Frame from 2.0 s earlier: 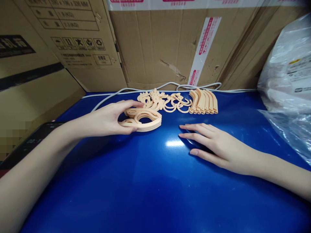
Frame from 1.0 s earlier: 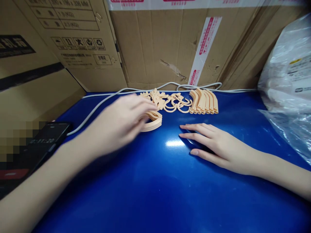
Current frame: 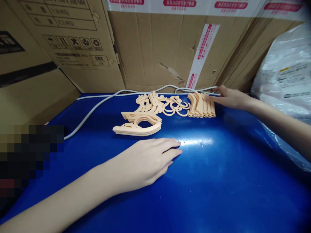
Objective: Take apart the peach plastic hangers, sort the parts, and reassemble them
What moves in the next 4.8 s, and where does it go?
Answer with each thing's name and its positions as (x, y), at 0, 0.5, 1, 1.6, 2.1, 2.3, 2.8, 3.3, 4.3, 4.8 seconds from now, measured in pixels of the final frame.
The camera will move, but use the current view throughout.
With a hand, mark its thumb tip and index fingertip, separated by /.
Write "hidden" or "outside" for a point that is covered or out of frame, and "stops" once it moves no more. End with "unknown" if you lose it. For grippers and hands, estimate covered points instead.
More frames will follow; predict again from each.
peach plastic hanger arm: (212, 104) (213, 105) (225, 108) (193, 163) (193, 164) (193, 164) (191, 164) (194, 165) stops
peach plastic hanger arm: (209, 104) (210, 104) (224, 105) (192, 157) stops
peach plastic hanger hook: hidden hidden hidden hidden hidden hidden hidden hidden (182, 100) (196, 140)
left hand: (172, 162)/(182, 155) (171, 163)/(182, 156) (173, 159)/(184, 149) (175, 159)/(171, 156) (178, 170)/(168, 161) (178, 165)/(169, 161) (176, 166)/(166, 164) (175, 165)/(171, 163) (173, 164)/(170, 160) (178, 167)/(169, 162)
right hand: (204, 97)/(212, 93) (206, 98)/(209, 97) (219, 100)/(213, 99) (198, 164)/(184, 153) (201, 166)/(189, 161) (200, 166)/(189, 161) (198, 169)/(187, 159) (191, 135)/(186, 130) (184, 106)/(186, 107) (198, 147)/(207, 152)

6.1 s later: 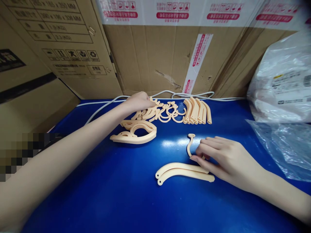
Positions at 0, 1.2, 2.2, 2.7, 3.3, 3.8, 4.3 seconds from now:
peach plastic hanger arm: (186, 173) (186, 173) (186, 173) (186, 173) (187, 173) (190, 172) (197, 180)
peach plastic hanger hook: (189, 148) (189, 151) (190, 152) (190, 151) (190, 151) (191, 151) (192, 138)
pair of peach curved hanger clip pieces: (152, 111) (169, 155) (171, 148) (170, 148) stops
left hand: (153, 107)/(147, 107) (180, 146)/(172, 144) (162, 157)/(166, 156) (162, 157)/(166, 152) (174, 178)/(169, 174) (177, 176)/(172, 174) (180, 180)/(176, 176)
right hand: (194, 156)/(198, 158) (198, 151)/(202, 154) (191, 159)/(181, 150) (198, 147)/(186, 142) (198, 144)/(190, 140) (199, 142)/(195, 140) (183, 149)/(184, 148)

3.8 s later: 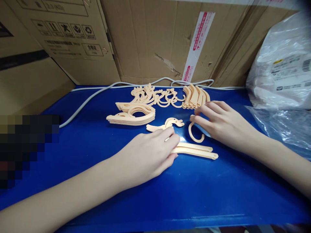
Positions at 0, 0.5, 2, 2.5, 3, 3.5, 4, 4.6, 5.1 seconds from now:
peach plastic hanger arm: (189, 151) (195, 158) (148, 140) (149, 138) (154, 138) (155, 137) (155, 136) (152, 135) (152, 135)
peach plastic hanger hook: (190, 131) (192, 111) (189, 120) (189, 119) (191, 112) (190, 113) (189, 115) stops
left hand: (175, 153)/(170, 152) (179, 156)/(174, 154) (172, 147)/(159, 150) (170, 139)/(165, 142) (173, 139)/(172, 137) (174, 140)/(174, 136) (175, 141)/(176, 133) (173, 139)/(175, 133) (169, 138)/(172, 136)
right hand: (198, 122)/(194, 122) (182, 124)/(182, 125) (182, 129)/(185, 129) (184, 128)/(186, 115) (187, 121)/(186, 109) (186, 122)/(186, 109) (185, 124)/(185, 112) (184, 125)/(185, 113) (185, 126)/(182, 108)

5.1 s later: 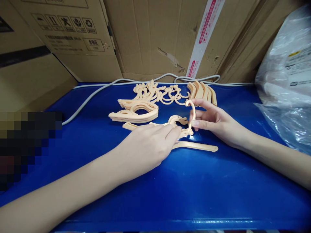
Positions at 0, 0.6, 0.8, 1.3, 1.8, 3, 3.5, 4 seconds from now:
peach plastic hanger arm: (155, 133) (154, 129) (156, 140) (157, 139) (155, 136) (158, 134) (156, 131) (154, 132)
left hand: (174, 137)/(177, 135) (176, 133)/(174, 132) (180, 151)/(168, 150) (174, 146)/(166, 151) (176, 137)/(170, 143) (176, 137)/(172, 141) (166, 135)/(173, 134) (167, 137)/(172, 133)
right hand: (191, 124)/(187, 105) (185, 131)/(181, 115) (186, 128)/(183, 109) (190, 123)/(184, 100) (192, 121)/(185, 100) (192, 123)/(186, 103) stops

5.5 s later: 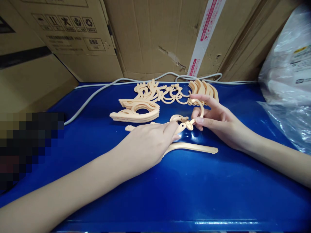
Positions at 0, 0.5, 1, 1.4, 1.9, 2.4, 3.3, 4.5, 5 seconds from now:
peach plastic hanger arm: (156, 135) (158, 135) (157, 133) (156, 133) (155, 133) (155, 133) (148, 135) (149, 134) (150, 137)
peach plastic hanger arm: (190, 146) (190, 146) (190, 146) (190, 146) (190, 146) (190, 146) (190, 146) (200, 137) (203, 142)
peach plastic hanger hook: (202, 112) (199, 112) (198, 113) (199, 114) (201, 115) (202, 116) (200, 119) (182, 105) (181, 105)
left hand: (177, 135)/(176, 126) (179, 137)/(177, 130) (176, 136)/(174, 133) (172, 137)/(174, 132) (168, 136)/(172, 135) (167, 137)/(171, 135) (177, 137)/(173, 136) (178, 128)/(175, 131) (183, 128)/(177, 131)
right hand: (195, 120)/(188, 98) (194, 123)/(189, 100) (192, 124)/(188, 101) (191, 125)/(187, 104) (191, 123)/(186, 104) (191, 124)/(184, 107) (189, 132)/(184, 108) (195, 139)/(187, 144) (189, 144)/(190, 145)

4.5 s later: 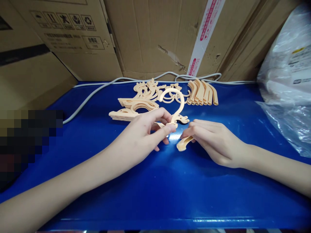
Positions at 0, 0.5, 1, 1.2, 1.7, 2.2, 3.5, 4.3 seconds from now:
peach plastic hanger arm: (148, 133) (149, 136) (153, 150) (154, 152) (152, 151) (152, 151) (153, 147) (153, 148)
peach plastic hanger hook: (181, 104) (180, 103) (182, 106) (184, 111) (181, 110) (180, 109) (183, 112) (183, 113)
left hand: (176, 127)/(174, 130) (182, 126)/(176, 130) (183, 127)/(186, 131) (183, 132)/(186, 134) (181, 130)/(177, 134) (180, 131)/(177, 134) (179, 132)/(182, 142) (178, 132)/(180, 143)
right hand: (194, 138)/(186, 143) (188, 143)/(189, 144) (187, 139)/(188, 140) (187, 138)/(187, 138) (185, 140)/(186, 139) (184, 140)/(185, 141) (184, 139)/(196, 144) (184, 139)/(197, 146)

